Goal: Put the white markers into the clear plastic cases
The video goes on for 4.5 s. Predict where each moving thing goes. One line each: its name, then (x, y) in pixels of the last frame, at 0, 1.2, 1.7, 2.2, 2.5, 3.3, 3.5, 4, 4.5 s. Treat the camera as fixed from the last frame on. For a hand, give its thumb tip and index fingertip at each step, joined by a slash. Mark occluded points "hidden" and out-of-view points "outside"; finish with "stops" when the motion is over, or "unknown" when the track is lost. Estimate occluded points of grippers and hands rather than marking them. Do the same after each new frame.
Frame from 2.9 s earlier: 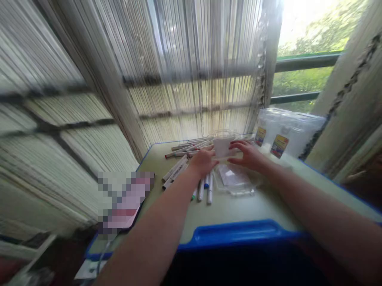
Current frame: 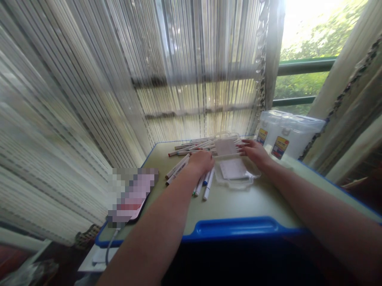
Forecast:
small clear plastic hinged case: (231, 160) (229, 167) stops
white marker with blue cap: (207, 178) (207, 178) (205, 171) (214, 148) (228, 155) (228, 158) stops
left hand: (211, 158)/(210, 160) (206, 156)/(204, 156) (209, 156)/(205, 158) (214, 148)/(211, 147) (227, 158)/(227, 156) (221, 164)/(216, 163) (220, 163)/(216, 163) (221, 162)/(218, 163) (215, 162)/(217, 163)
right hand: (240, 149)/(239, 141) (224, 158)/(220, 158) (229, 157)/(229, 160) (232, 152)/(233, 155) (231, 155)/(233, 156) (237, 161)/(240, 162) (235, 162)/(237, 163) (234, 159)/(236, 159) (234, 159)/(233, 159)

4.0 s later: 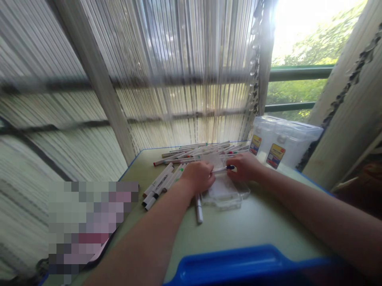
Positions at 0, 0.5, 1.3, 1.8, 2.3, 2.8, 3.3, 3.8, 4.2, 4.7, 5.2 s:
left hand: (213, 174)/(210, 174) (207, 174)/(209, 174) (208, 164)/(202, 164) (190, 166)/(191, 163) (189, 168)/(190, 169) stops

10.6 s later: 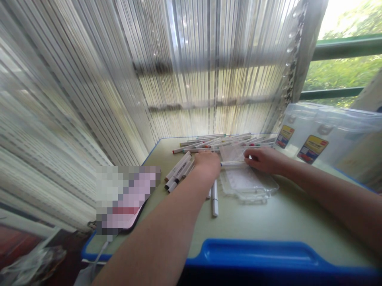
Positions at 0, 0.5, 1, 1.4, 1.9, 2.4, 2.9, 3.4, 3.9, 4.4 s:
left hand: (213, 161)/(212, 157) (213, 161)/(212, 157) (214, 161)/(212, 157) (214, 161)/(212, 157) (213, 162)/(212, 158) (211, 156)/(212, 157) (208, 154)/(210, 154) stops

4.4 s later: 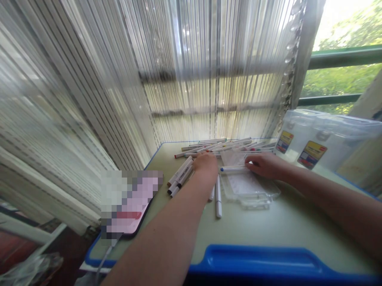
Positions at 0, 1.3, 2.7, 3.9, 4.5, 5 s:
left hand: (209, 161)/(210, 159) (211, 163)/(213, 162) (214, 164)/(214, 162) stops

